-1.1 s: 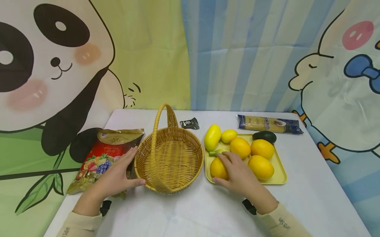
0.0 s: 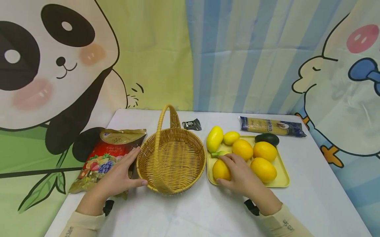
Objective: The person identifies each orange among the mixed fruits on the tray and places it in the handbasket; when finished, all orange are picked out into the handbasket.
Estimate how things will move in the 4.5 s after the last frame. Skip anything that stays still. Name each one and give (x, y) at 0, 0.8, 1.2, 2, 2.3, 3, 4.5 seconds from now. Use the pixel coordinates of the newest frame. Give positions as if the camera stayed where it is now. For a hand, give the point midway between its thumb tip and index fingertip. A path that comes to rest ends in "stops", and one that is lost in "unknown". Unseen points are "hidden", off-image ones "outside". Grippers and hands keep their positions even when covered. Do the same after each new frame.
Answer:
orange: (221, 170) (218, 156) (209, 149) (187, 145) (181, 145) (166, 148) (151, 163)
right hand: (217, 169) (214, 155) (204, 149) (182, 144) (175, 145) (161, 151) (146, 162)

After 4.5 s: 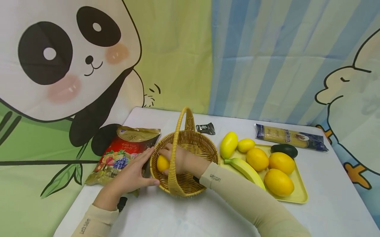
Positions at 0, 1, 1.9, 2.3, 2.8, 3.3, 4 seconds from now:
right hand: (158, 162) (182, 143) (233, 139) (247, 144) (258, 154) (267, 163) (272, 175)

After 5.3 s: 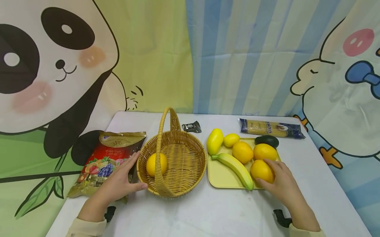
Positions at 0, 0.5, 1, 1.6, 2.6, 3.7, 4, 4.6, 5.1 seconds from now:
orange: (262, 171) (262, 169) (260, 164) (255, 159) (239, 152) (213, 143) (203, 142) (187, 141) (176, 141)
right hand: (259, 171) (258, 168) (258, 163) (253, 157) (237, 150) (209, 142) (200, 142) (183, 141) (172, 141)

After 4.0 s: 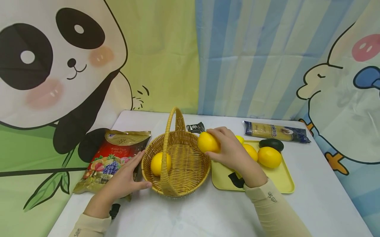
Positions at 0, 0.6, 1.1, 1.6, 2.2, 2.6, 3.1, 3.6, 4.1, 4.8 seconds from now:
orange: (208, 143) (192, 141) (181, 141) (173, 144) (170, 146) (170, 147) (173, 147) (176, 146) stops
right hand: (205, 142) (188, 142) (177, 141) (170, 143) (167, 146) (167, 147) (170, 146) (178, 139) (197, 132) (233, 132)

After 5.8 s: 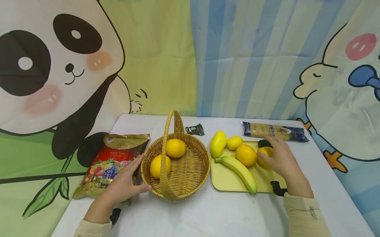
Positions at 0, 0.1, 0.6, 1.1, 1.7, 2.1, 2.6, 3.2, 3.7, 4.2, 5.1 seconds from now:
orange: (265, 157) (265, 157) (266, 156) (267, 157) (267, 159) (267, 159) (269, 155) (266, 149) (256, 143) (243, 138) (214, 137)
right hand: (260, 145) (261, 147) (264, 152) (264, 154) (265, 158) (266, 157) (268, 153) (265, 147) (257, 141) (243, 137) (212, 137)

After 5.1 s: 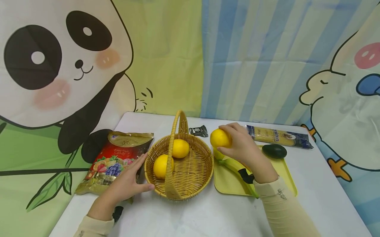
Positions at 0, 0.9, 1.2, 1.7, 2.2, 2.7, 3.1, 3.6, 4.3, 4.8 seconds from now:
orange: (221, 139) (187, 155) (183, 160) (179, 164) (180, 167) (185, 165) stops
right hand: (217, 139) (182, 155) (179, 160) (175, 166) (176, 168) (175, 164) (178, 152) (200, 143) (238, 138) (249, 142)

